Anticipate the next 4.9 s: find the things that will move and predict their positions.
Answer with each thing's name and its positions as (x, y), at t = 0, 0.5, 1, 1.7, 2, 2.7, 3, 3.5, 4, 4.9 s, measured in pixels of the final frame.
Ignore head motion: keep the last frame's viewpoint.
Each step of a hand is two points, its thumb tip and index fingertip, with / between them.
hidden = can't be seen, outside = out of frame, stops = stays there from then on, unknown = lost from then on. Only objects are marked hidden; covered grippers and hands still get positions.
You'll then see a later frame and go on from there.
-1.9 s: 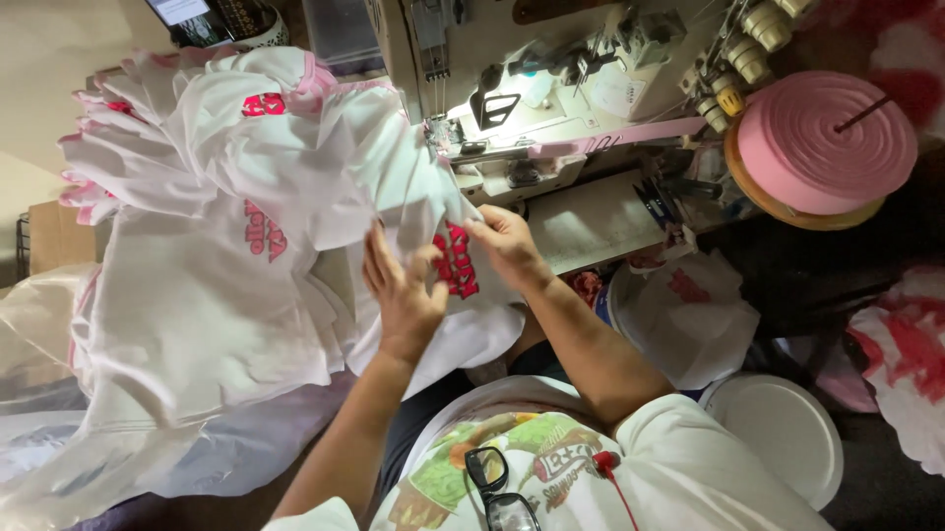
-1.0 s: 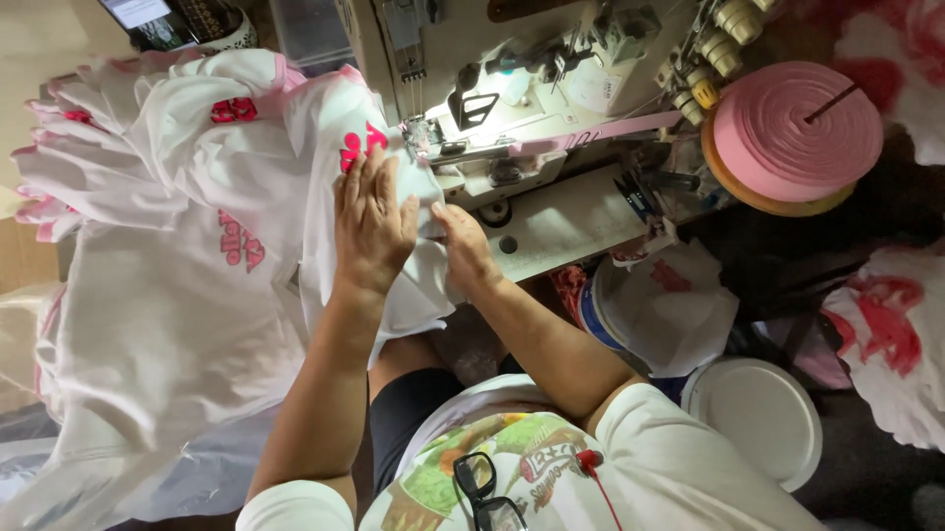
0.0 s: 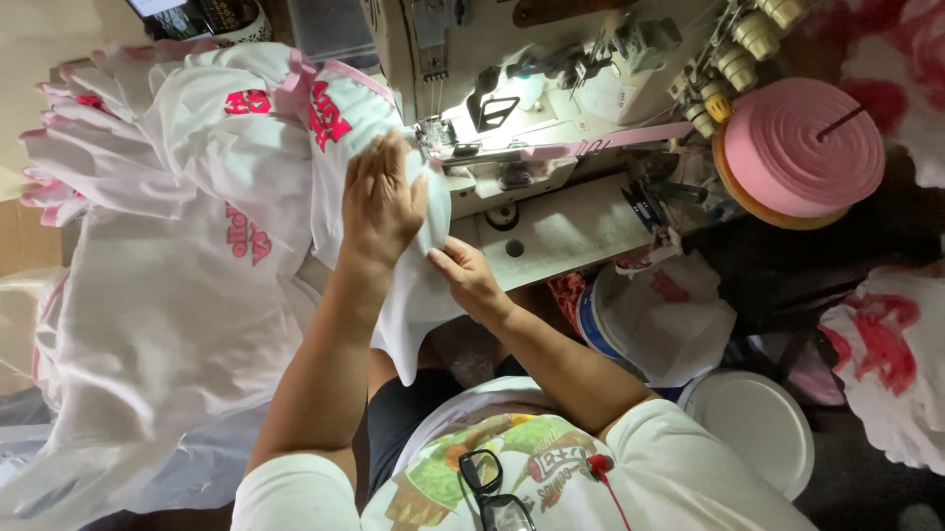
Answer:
white Hello Kitty shirt: (376, 192) (394, 199) (365, 145) (339, 149) (342, 129) stops
white Hello Kitty shirt: (174, 302) (174, 302) (174, 302) (174, 302) (154, 308) (194, 321) (343, 333) (402, 288) stops
left hand: (422, 180)/(405, 148) (401, 285)/(406, 288) (425, 193)/(422, 166) (311, 186)/(299, 155) (283, 360)/(275, 349) (122, 388)/(133, 358) (242, 240)/(251, 226) (400, 194)/(413, 182) (405, 203)/(410, 197) (433, 203)/(436, 181)
right hand: (434, 251)/(430, 260) (461, 206)/(461, 216) (436, 202)/(439, 215) (476, 228)/(473, 234) (405, 263)/(401, 266) (357, 306)/(317, 313) (436, 220)/(421, 224) (432, 213)/(436, 220) (428, 224)/(438, 231) (426, 225)/(421, 235)

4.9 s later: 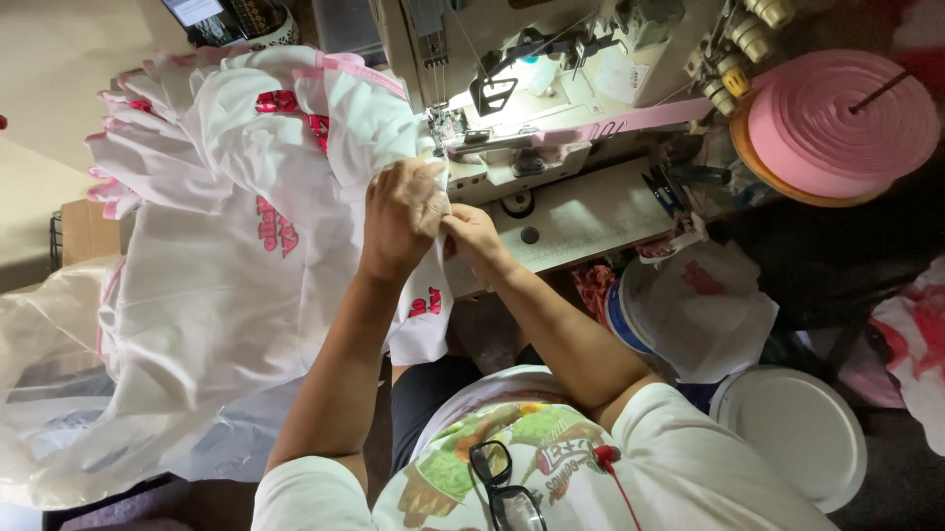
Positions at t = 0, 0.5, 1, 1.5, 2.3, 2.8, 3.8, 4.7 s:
white Hello Kitty shirt: (418, 273) (420, 274) (417, 275) (417, 273) (418, 262) (420, 260) (434, 248) (446, 252)
left hand: (441, 191)/(444, 170) (438, 190)/(451, 177) (441, 192)/(448, 168) (452, 200)/(447, 166) (449, 198)/(459, 171) (449, 191)/(462, 168) (439, 331)/(450, 313) (422, 325)/(438, 308)
right hand: (439, 214)/(435, 224) (435, 220)/(439, 232) (443, 233)/(437, 233) (454, 244)/(445, 244) (448, 204)/(439, 212) (433, 250)/(433, 241) (454, 253)/(447, 245) (490, 245)/(488, 250)

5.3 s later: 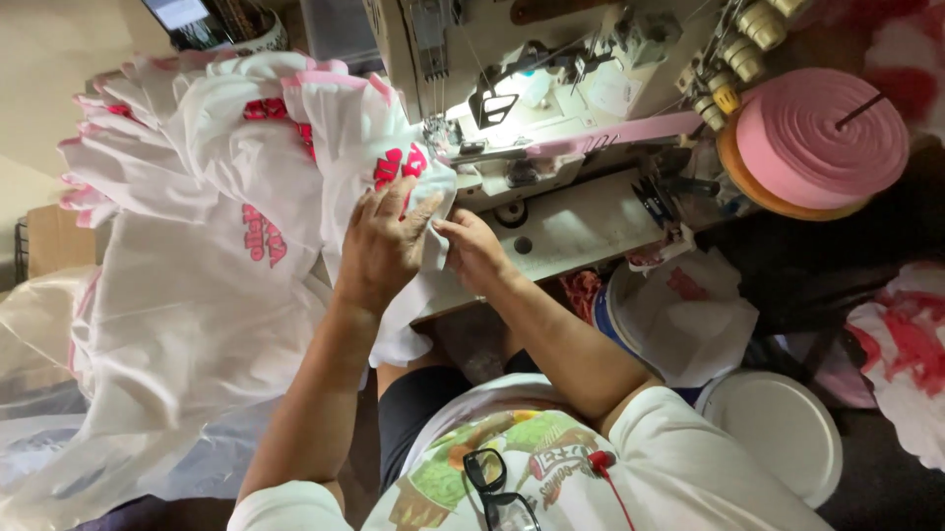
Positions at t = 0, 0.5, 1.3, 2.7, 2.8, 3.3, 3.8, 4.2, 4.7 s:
white Hello Kitty shirt: (313, 125) (313, 125) (216, 102) (200, 124) stops
white Hello Kitty shirt: (387, 207) (384, 192) (358, 194) (379, 189) (381, 188) (413, 212) (414, 214) (413, 201) (383, 159)
left hand: (435, 219)/(438, 197) (424, 185)/(425, 160) (244, 123)/(254, 111) (437, 198)/(447, 173) (437, 197)/(447, 172) (430, 301)/(436, 293) (432, 307)/(439, 302) (420, 274)/(432, 271) (432, 211)/(439, 190)
right hand: (432, 220)/(435, 219) (447, 208)/(449, 216) (421, 245)/(419, 240) (441, 250)/(438, 258) (444, 243)/(441, 251) (475, 192)/(455, 217) (466, 219)/(470, 226) (476, 226)/(477, 229) (432, 216)/(438, 220)

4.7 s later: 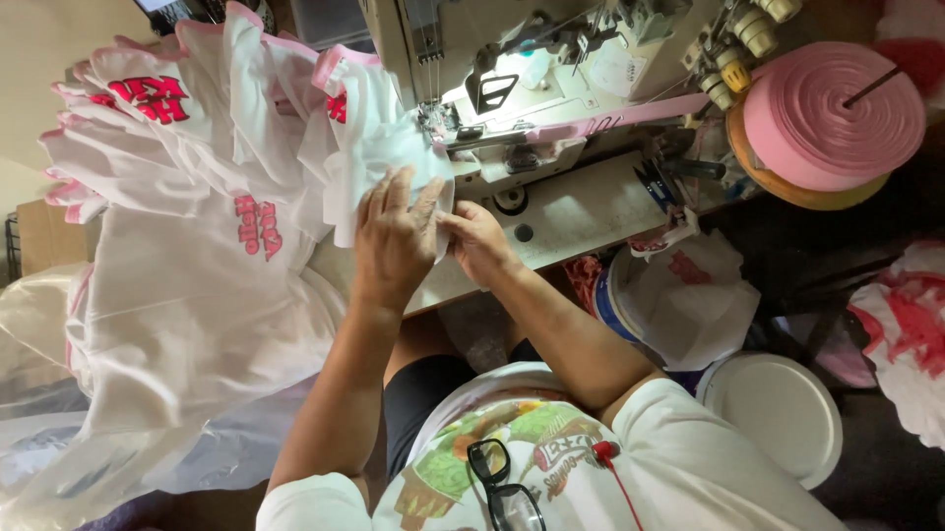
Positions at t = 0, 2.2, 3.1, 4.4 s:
white Hello Kitty shirt: (381, 155) (309, 122) stops
white Hello Kitty shirt: (192, 295) (366, 317) (412, 266) (432, 230)
left hand: (433, 206)/(440, 185) (318, 217)/(325, 185) (450, 199)/(459, 177) (390, 290)/(409, 279)
right hand: (433, 211)/(439, 214) (446, 185)/(438, 193) (436, 221)/(441, 215) (474, 211)/(468, 205)

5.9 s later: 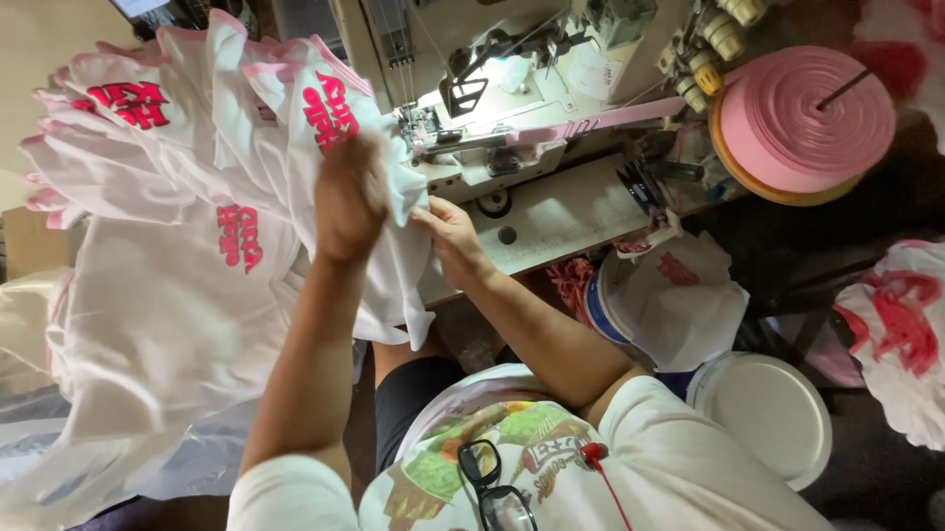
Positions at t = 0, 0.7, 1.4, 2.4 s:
white Hello Kitty shirt: (362, 192) (357, 189) (380, 211) (349, 152)
left hand: (377, 155)/(388, 144) (413, 185)/(419, 170) (372, 302)/(367, 290) (402, 204)/(407, 169)
right hand: (408, 212)/(409, 214) (410, 223)/(406, 225) (443, 227)/(450, 229) (416, 213)/(420, 210)

